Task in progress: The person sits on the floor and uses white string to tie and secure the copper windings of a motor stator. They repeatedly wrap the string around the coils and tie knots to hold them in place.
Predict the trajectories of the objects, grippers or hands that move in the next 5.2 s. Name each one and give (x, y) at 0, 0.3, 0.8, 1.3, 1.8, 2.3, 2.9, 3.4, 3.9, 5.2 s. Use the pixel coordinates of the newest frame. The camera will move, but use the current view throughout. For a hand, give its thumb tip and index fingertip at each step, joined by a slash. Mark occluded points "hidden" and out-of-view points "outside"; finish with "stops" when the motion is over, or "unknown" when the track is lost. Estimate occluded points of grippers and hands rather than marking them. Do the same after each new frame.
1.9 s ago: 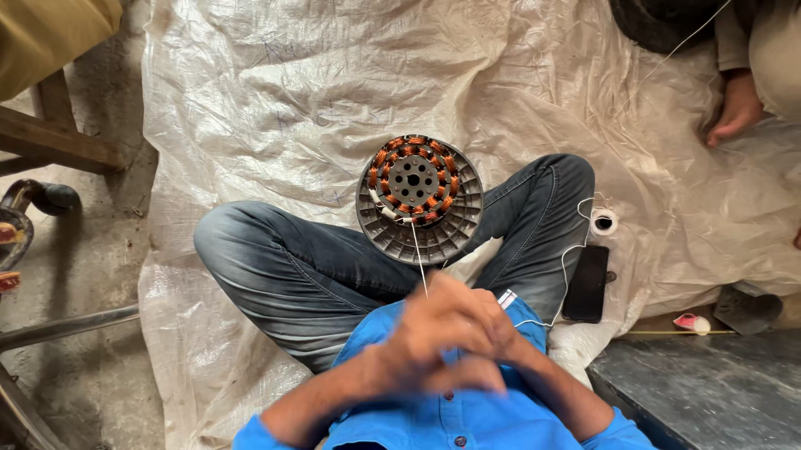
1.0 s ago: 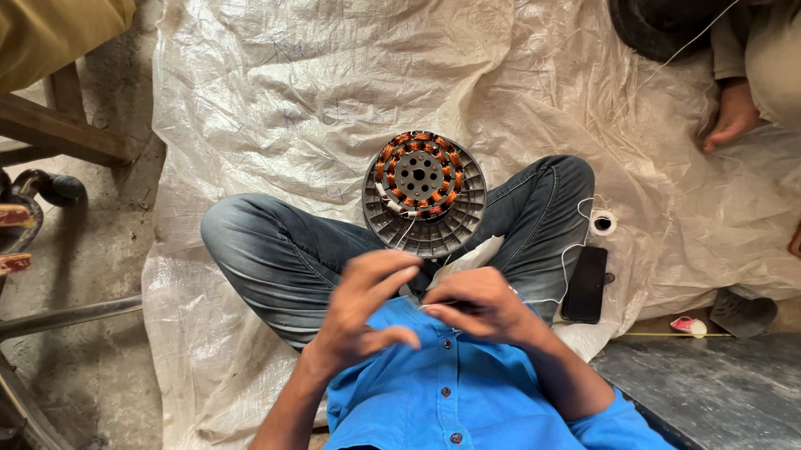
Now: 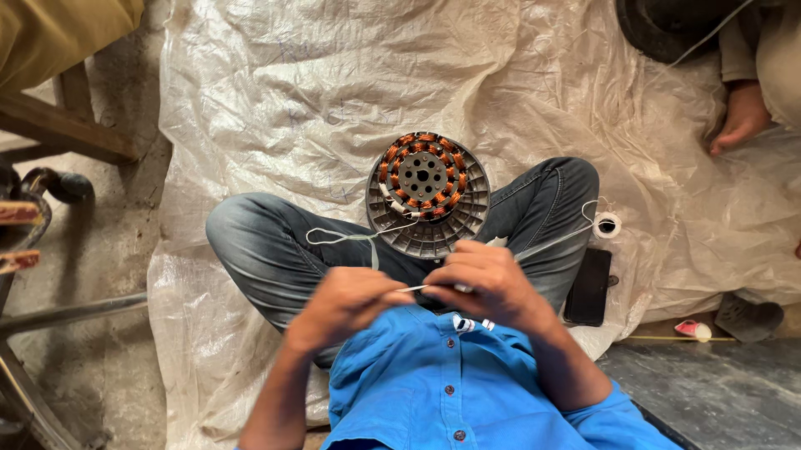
white string: (407, 289) (360, 233) (346, 229) (335, 241) (312, 228) (326, 230) (308, 228) (308, 228) (307, 224) (306, 219)
left hand: (400, 304)/(399, 286) (224, 208)/(195, 202) (237, 218)/(257, 219) (408, 274)/(413, 258) (390, 277)/(379, 239) (239, 224)/(254, 225) (426, 295)/(438, 264) (423, 268)/(427, 259) (431, 263)/(432, 246) (422, 246)/(427, 247)
right hand: (432, 290)/(438, 280) (488, 250)/(493, 243) (469, 252)/(469, 242) (441, 273)/(444, 261) (450, 268)/(451, 260) (499, 245)/(498, 235) (453, 336)/(442, 330) (484, 281)/(485, 278) (461, 273)/(461, 241) (454, 243)/(456, 232)

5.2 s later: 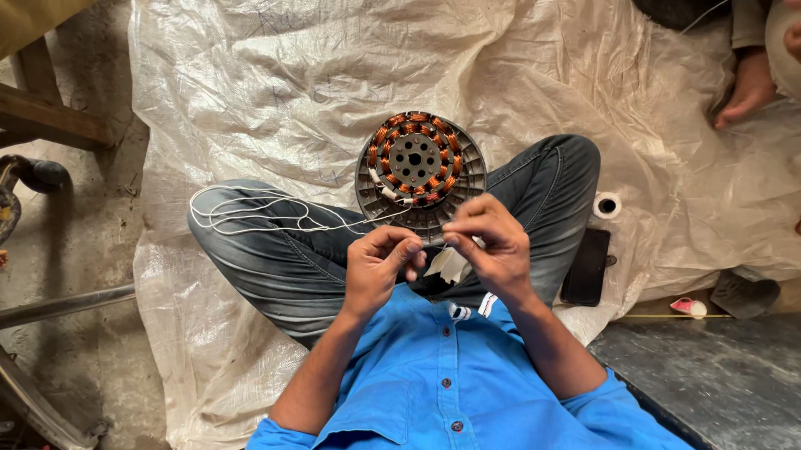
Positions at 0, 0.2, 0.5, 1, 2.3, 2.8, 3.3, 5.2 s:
white string: (290, 217) (289, 219) (284, 218) (284, 222) (293, 224) (304, 228) (298, 228) (380, 221)
left hand: (414, 242)/(419, 243) (420, 243)/(415, 242) (404, 225)/(393, 219) (401, 221)/(394, 214) (422, 260)/(419, 250) (439, 289)/(444, 274) (399, 256)/(402, 236) (395, 226)/(403, 225)
right hand: (446, 240)/(448, 228) (454, 222)/(457, 218) (450, 189)/(455, 186) (434, 184)/(436, 181) (424, 259)/(426, 247) (425, 310)/(416, 298) (419, 249)/(416, 239) (520, 215)/(542, 183)

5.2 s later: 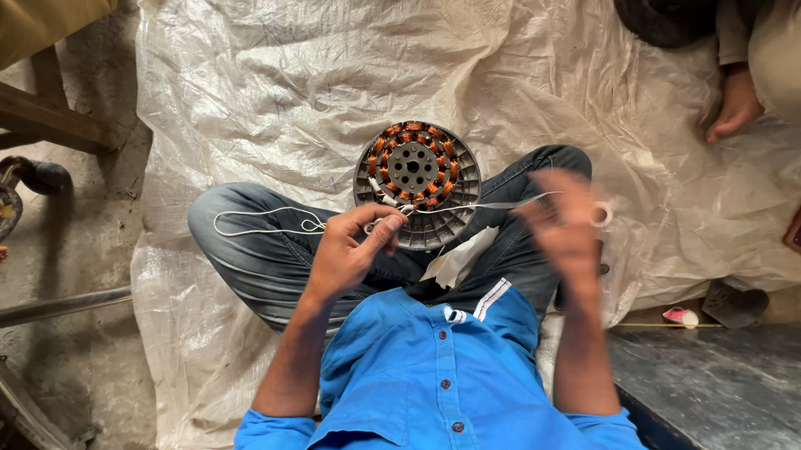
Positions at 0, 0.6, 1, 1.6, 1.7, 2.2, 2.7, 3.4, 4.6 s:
white string: (382, 219) (410, 211) (404, 213) (435, 218) (471, 213) (470, 212) (440, 212) (507, 206) (469, 290)
left hand: (397, 221)/(405, 222) (377, 247)/(386, 237) (388, 254)/(397, 247) (403, 259)/(409, 247) (393, 256)/(401, 245) (407, 276)/(430, 257) (423, 92)/(424, 92) (411, 216)/(409, 201) (413, 215)/(414, 196)
right hand: (519, 215)/(541, 184) (645, 202)/(668, 194) (532, 248)/(525, 241) (506, 249)/(506, 245) (599, 228)/(588, 228) (439, 258)/(442, 225) (431, 232)/(432, 224) (417, 188)/(420, 185) (523, 290)/(522, 272)

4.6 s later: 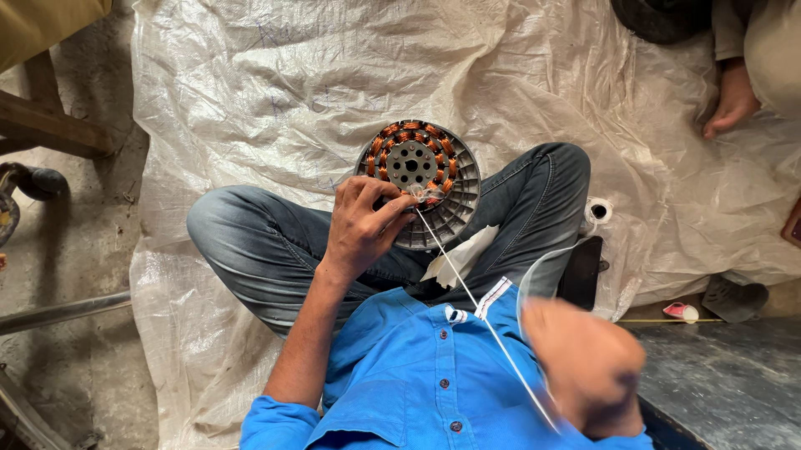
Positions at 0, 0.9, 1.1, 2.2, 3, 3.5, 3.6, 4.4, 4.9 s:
white string: (469, 294) (427, 257) (418, 264) (426, 243) (388, 227) (334, 229) (333, 223) (293, 229) (318, 219)
left hand: (412, 219)/(413, 199) (409, 219)/(409, 201) (404, 220)/(406, 203) (423, 287)/(419, 252) (366, 268)/(359, 247) (144, 214)/(124, 204) (207, 220)/(167, 215) (403, 283)/(397, 240) (260, 196)/(238, 189)
right hand: (523, 293)/(522, 275) (475, 342)/(471, 341) (461, 326)/(459, 336) (488, 261)/(486, 257) (439, 265)/(441, 256) (492, 242)/(495, 232) (475, 245)/(478, 237) (431, 266)/(434, 256) (491, 229)/(493, 221)

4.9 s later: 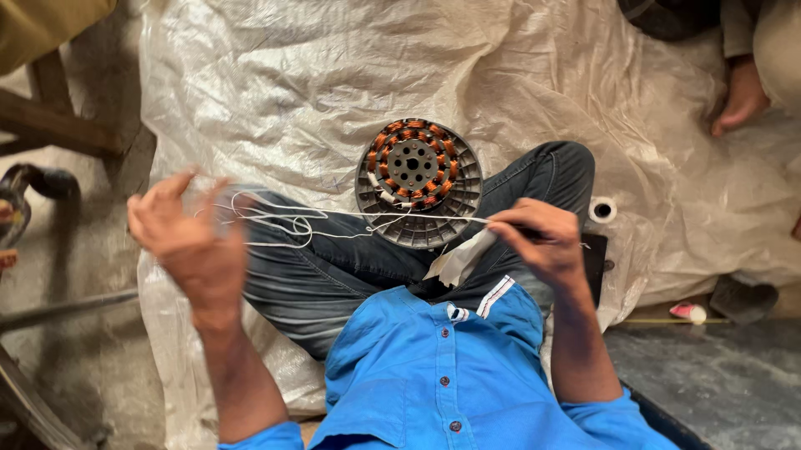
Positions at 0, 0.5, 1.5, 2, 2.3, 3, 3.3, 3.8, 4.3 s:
white string: (313, 221) (307, 230) (297, 229) (284, 224) (292, 228) (290, 225) stops
left hand: (253, 200)/(231, 194) (310, 224)/(314, 220) (421, 279)/(420, 253) (366, 264)/(355, 232) (426, 269)/(423, 241) (420, 235)/(412, 227) (413, 234)/(396, 238) (405, 226)/(391, 217) (405, 223)/(393, 219)
right hand: (486, 226)/(488, 218) (469, 233)/(471, 223) (455, 211)/(453, 195) (443, 259)/(437, 247) (441, 272)/(435, 266) (437, 240)/(433, 225) (436, 236)/(436, 224) (444, 190)/(447, 186) (434, 182)/(438, 181)

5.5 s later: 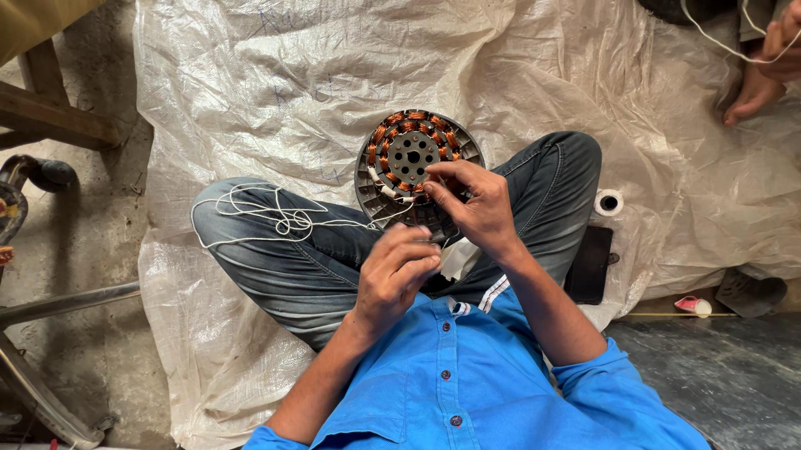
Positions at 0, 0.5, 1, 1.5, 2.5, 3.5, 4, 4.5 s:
white string: (292, 220) (289, 222) (291, 222) (290, 223) (286, 221) (300, 222) (354, 227) (350, 247)
left hand: (436, 269)/(435, 263) (430, 273)/(425, 265) (396, 256)/(392, 250) (422, 269)/(419, 260) (412, 269)/(408, 265) (428, 292)/(431, 287) (439, 284)/(437, 274) (443, 371)/(463, 353)
right hand: (427, 187)/(430, 167) (418, 192)/(419, 176) (417, 189)/(418, 178) (414, 184)/(416, 176) (408, 190)/(416, 183) (436, 237)/(440, 232) (410, 332)/(394, 316) (461, 317)/(448, 280)

